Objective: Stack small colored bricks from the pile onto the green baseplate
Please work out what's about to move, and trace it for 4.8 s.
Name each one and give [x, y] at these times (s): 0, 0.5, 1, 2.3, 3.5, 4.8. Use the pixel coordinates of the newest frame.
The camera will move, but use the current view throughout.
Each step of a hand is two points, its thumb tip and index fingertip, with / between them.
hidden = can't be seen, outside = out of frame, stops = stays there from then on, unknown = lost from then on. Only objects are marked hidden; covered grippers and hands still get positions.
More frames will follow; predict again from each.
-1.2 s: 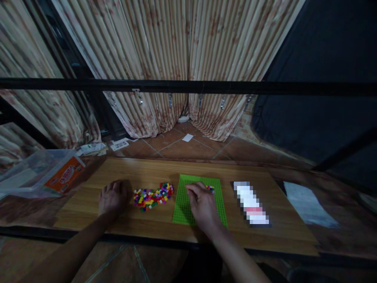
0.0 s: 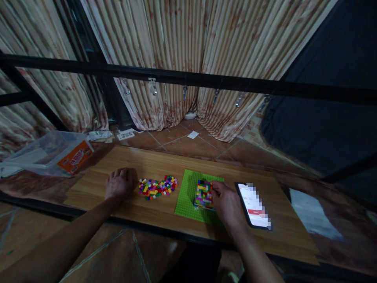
right hand: [216, 190]/[209, 184] [215, 189]/[211, 185] [213, 188]/[211, 185] [214, 188]/[212, 186] [169, 198]/[167, 200] [214, 191]/[214, 189]

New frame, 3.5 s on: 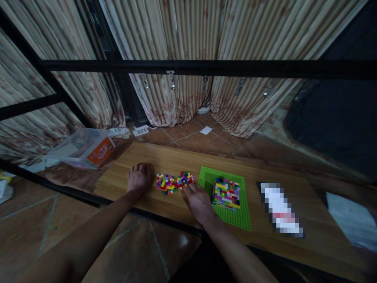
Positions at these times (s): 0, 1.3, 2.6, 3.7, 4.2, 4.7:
small red brick: hidden hidden hidden hidden [195, 184] [242, 185]
right hand: [186, 193]/[184, 195] [234, 189]/[233, 187] [238, 187]/[239, 184] [194, 186]/[186, 181] [198, 188]/[191, 187] [243, 189]/[240, 186]

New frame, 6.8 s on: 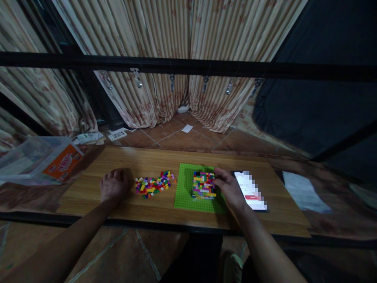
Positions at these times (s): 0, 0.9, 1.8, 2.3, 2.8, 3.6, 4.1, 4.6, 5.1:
small red brick: [214, 180] [213, 177] [210, 174] stops
right hand: [213, 180]/[213, 170] [211, 180]/[207, 171] [210, 175]/[208, 173] stops

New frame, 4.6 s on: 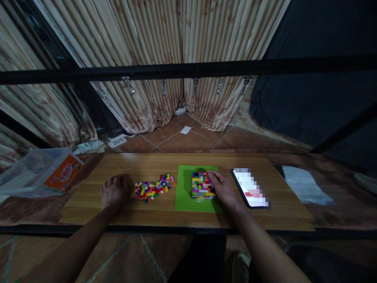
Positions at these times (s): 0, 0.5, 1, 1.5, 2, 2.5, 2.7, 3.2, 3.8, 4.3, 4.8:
small pink brick: hidden hidden hidden hidden hidden hidden hidden [171, 180] [192, 179] [202, 182] [195, 183]
right hand: [208, 173]/[205, 174] [208, 173]/[205, 174] [208, 173]/[205, 175] [209, 174]/[206, 175] [209, 175]/[206, 175] [183, 188]/[177, 185] [177, 189]/[169, 183] [175, 186]/[171, 181] [188, 183]/[187, 182] [200, 181]/[199, 179] [195, 182]/[190, 184]

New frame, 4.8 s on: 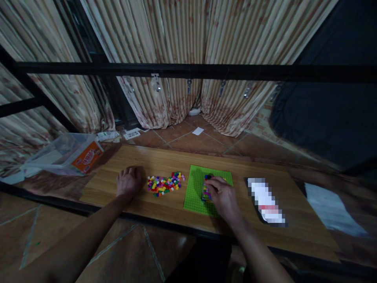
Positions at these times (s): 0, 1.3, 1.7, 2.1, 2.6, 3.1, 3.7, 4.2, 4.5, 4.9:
right hand: [208, 184]/[202, 185] [211, 187]/[202, 184] [212, 187]/[203, 185] [211, 187]/[202, 185] [217, 184]/[209, 178] [188, 192]/[179, 185] [186, 193]/[176, 188] [182, 190]/[179, 187] [183, 191]/[178, 187] [183, 193]/[178, 192]

